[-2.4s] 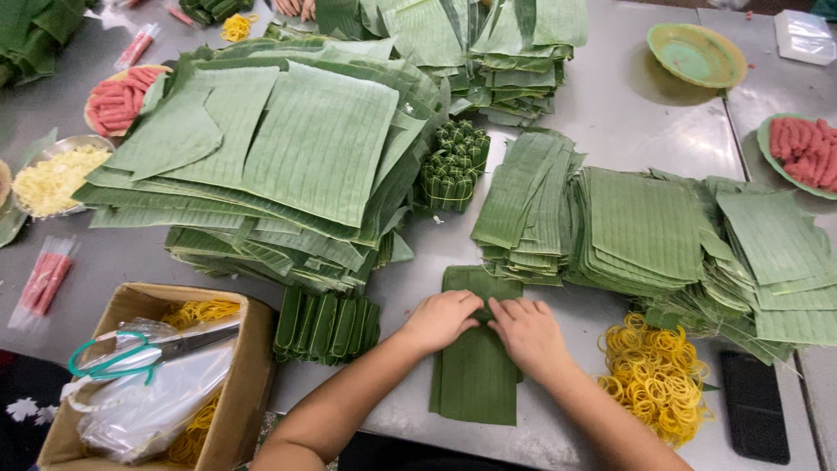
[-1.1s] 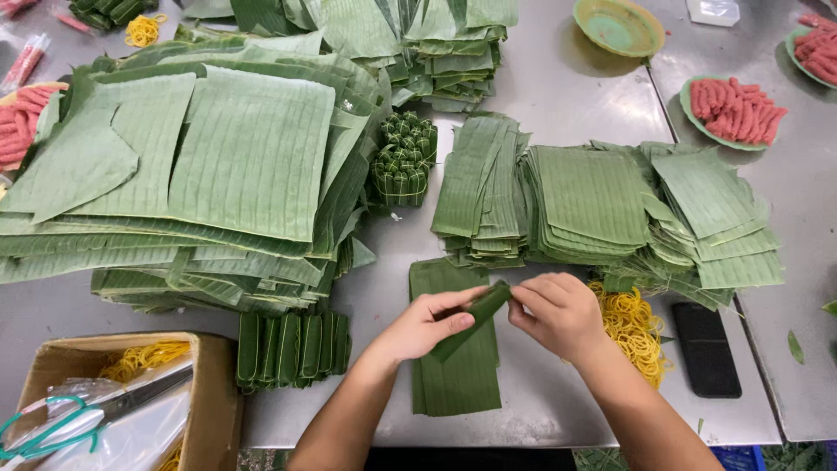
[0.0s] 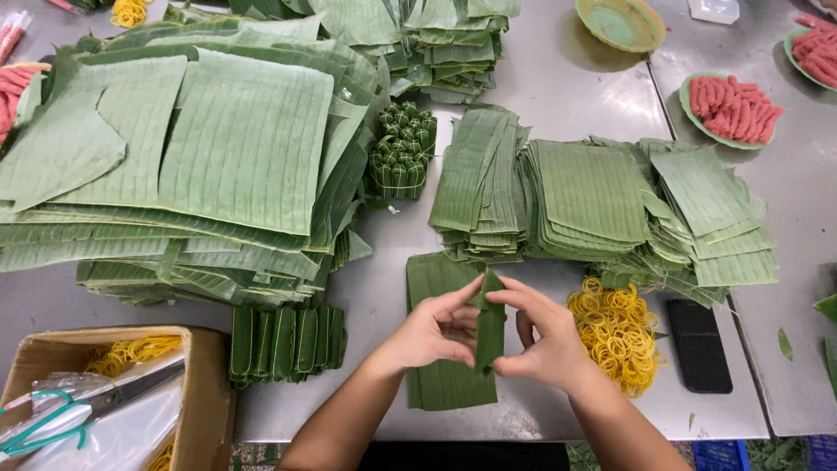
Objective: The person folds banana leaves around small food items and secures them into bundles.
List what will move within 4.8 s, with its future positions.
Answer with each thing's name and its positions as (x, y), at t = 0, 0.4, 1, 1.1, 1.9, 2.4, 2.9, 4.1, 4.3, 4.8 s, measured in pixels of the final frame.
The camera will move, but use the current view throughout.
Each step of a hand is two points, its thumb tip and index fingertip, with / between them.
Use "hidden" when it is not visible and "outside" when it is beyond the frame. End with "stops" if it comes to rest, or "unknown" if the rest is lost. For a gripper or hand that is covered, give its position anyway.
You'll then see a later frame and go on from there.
rolled banana leaf parcel: (490, 322) (469, 309) (475, 330) (476, 314) (512, 341) (498, 335) (472, 304) (463, 311) (473, 308) (460, 379)
yellow rubber band: hidden hidden hidden hidden hidden hidden (488, 314) (479, 305) (474, 309) (458, 380)
left hand: (473, 358)/(481, 277) (473, 326)/(467, 284) (475, 325)/(494, 308) (480, 349)/(478, 287) (512, 376)/(507, 304) (496, 376)/(491, 297) (455, 324)/(490, 287) (485, 331)/(454, 279) (486, 343)/(458, 266) (445, 434)/(476, 336)
right hand: (493, 360)/(490, 297) (472, 340)/(469, 293) (480, 332)/(479, 308) (495, 315)/(492, 292) (529, 304)/(516, 302) (602, 311)/(608, 307) (503, 315)/(495, 314) (491, 306)/(481, 273) (487, 332)/(463, 309) (489, 346)/(474, 350)

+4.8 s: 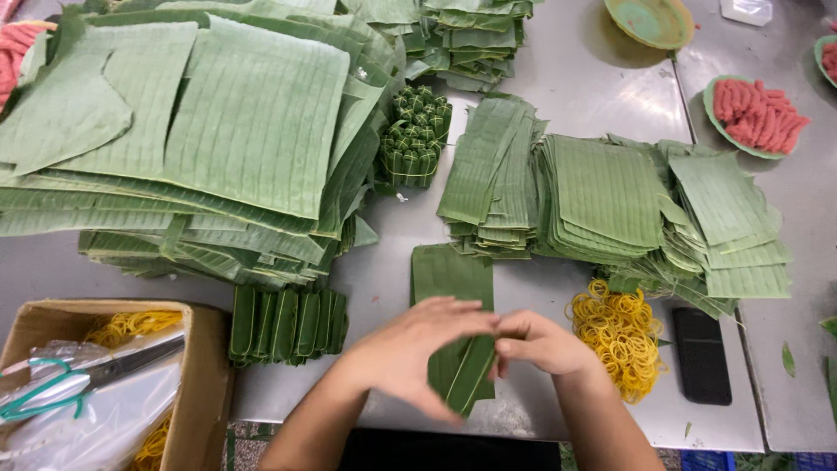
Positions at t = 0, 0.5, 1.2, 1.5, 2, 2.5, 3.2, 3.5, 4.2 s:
rolled banana leaf parcel: (469, 373) (247, 322) hidden hidden hidden hidden hidden hidden hidden
banana leaf strip wrapper: (476, 164) (478, 162) (480, 159) (479, 159) (473, 295) (468, 349) (456, 368) (479, 306) hidden
bunch of plastic-wrapped pink sausages: hidden outside outside outside outside outside outside outside (173, 177)
left hand: (452, 427)/(490, 332) (293, 362)/(276, 326) (443, 324)/(445, 308) (426, 256)/(447, 254) (469, 321)/(468, 281) (425, 278)/(468, 293) (461, 357)/(455, 351) (390, 360)/(380, 316) (174, 193)/(150, 162)
right hand: (500, 341)/(484, 344) (459, 220)/(470, 201) (477, 224)/(481, 225) (476, 215)/(483, 211) (517, 285)/(492, 276) (479, 369)/(450, 355) (471, 335)/(458, 319) (486, 346)/(462, 321) (533, 437)/(519, 403)

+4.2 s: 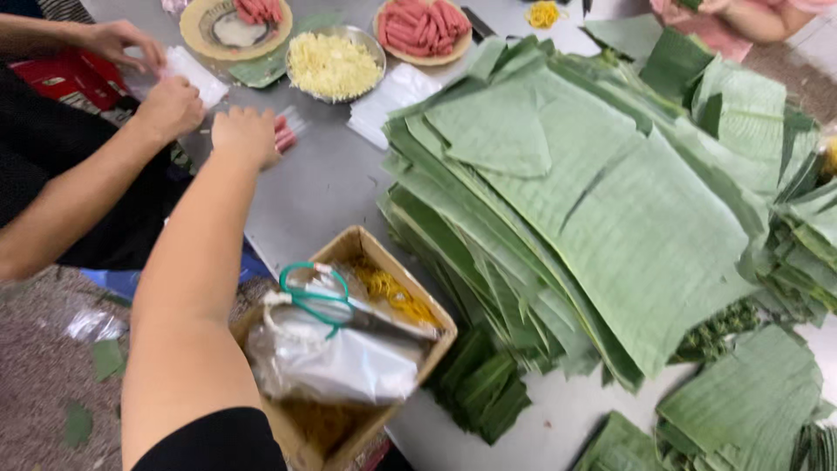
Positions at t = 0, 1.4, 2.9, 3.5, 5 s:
bunch of plastic-wrapped pink sausages: (282, 132) (409, 313) (418, 272) stops
single plastic-wrapped pink sausage: hidden hidden (375, 423) (480, 326) hidden
left hand: (279, 147)/(267, 116) (414, 323)/(405, 303) (364, 428)/(366, 414) (470, 316)/(479, 318) (483, 326)/(481, 314)
right hand: (551, 468)/(544, 430) (473, 372)/(458, 338) (481, 321)/(464, 298) (513, 339)/(500, 348) (500, 334)/(500, 318)

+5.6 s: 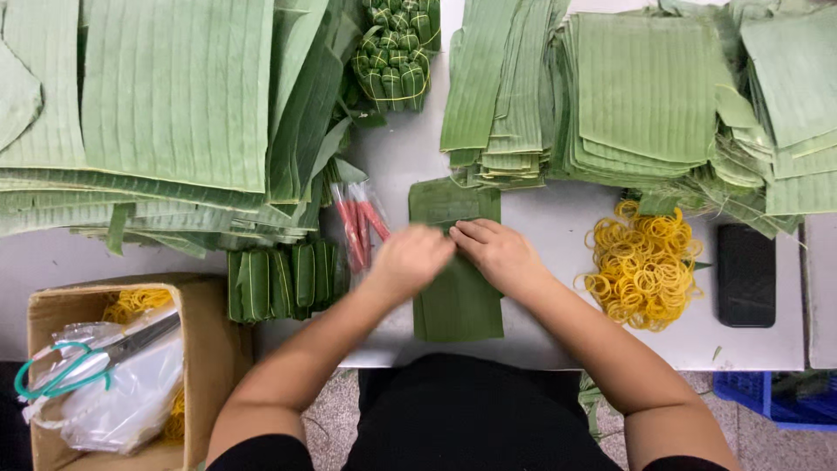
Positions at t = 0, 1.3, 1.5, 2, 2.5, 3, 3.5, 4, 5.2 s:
banana leaf strip wrapper: (454, 233) (452, 269) (449, 266) (448, 267) (444, 272) (442, 265) (452, 263) (456, 253) (460, 247)
cardboard box of supplies: (137, 379) (137, 379) (119, 374) (117, 389) (93, 398) (72, 408) (106, 419) stops
left hand: (445, 262)/(446, 254) (301, 307)/(296, 299) (197, 327)/(160, 352) (192, 301)/(150, 299) (196, 267)/(167, 284) (216, 304)/(175, 306) (448, 283)/(447, 263) (447, 275)/(448, 256) (479, 274)/(483, 250)
right hand: (466, 251)/(455, 231) (466, 293)/(463, 269) (462, 294)/(459, 270) (462, 292)/(460, 268) (458, 294)/(458, 269) (458, 293)/(457, 268) (459, 287)/(456, 263) (464, 268)/(462, 244) (484, 270)/(485, 232)

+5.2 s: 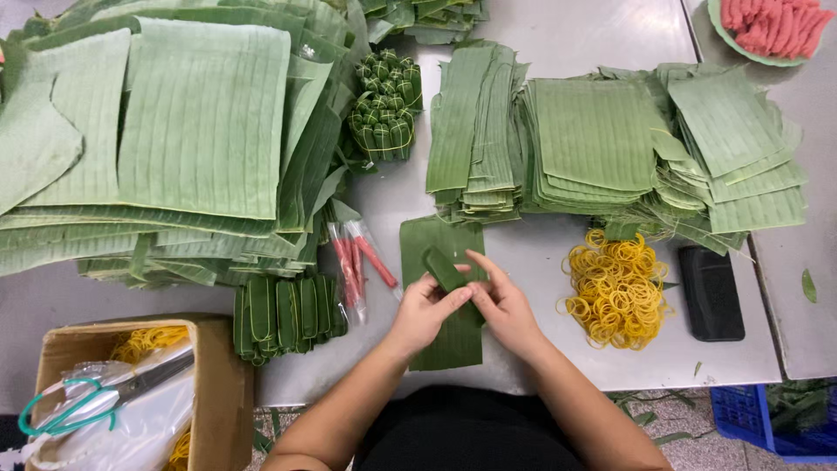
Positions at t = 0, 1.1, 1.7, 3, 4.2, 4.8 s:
banana leaf strip wrapper: (446, 272) (450, 291) (466, 325) (475, 328) (421, 283) (419, 296)
yellow rubber band: hidden hidden hidden hidden (430, 315) (421, 297)
left hand: (464, 293)/(466, 272) (458, 306)/(462, 274) (456, 312)/(477, 349) (482, 367)/(473, 289) (431, 319)/(415, 245) (443, 318)/(395, 259)
right hand: (468, 290)/(467, 258) (454, 323)/(448, 281) (455, 325)/(454, 304) (573, 304)/(576, 293) (452, 351)/(453, 350) (506, 294)/(462, 277)

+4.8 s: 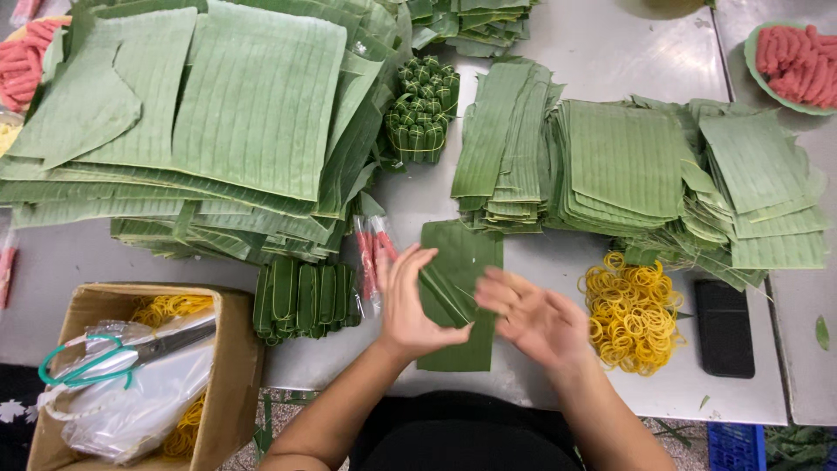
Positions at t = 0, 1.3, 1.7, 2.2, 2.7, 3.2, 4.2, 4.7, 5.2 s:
banana leaf strip wrapper: (445, 296) (269, 292) hidden hidden hidden hidden hidden hidden hidden
bunch of banana leaf parcels: (316, 297) (316, 297) (321, 295) (354, 288) (357, 294) (350, 311) (458, 305) (458, 301) (459, 295)
left hand: (465, 320)/(426, 257) (280, 337)/(258, 279) (296, 300)/(258, 267) (345, 285)/(324, 265) (342, 288)/(328, 269) (333, 303)/(318, 284) (467, 346)/(408, 254) (471, 347)/(432, 249) (466, 353)/(420, 242)
right hand: (532, 302)/(488, 282) (366, 289)/(368, 261) (355, 285)/(361, 259) (353, 277)/(367, 248) (350, 284)/(361, 246) (350, 329)/(348, 273) (458, 342)/(494, 269) (453, 348)/(499, 254) (462, 349)/(500, 245)

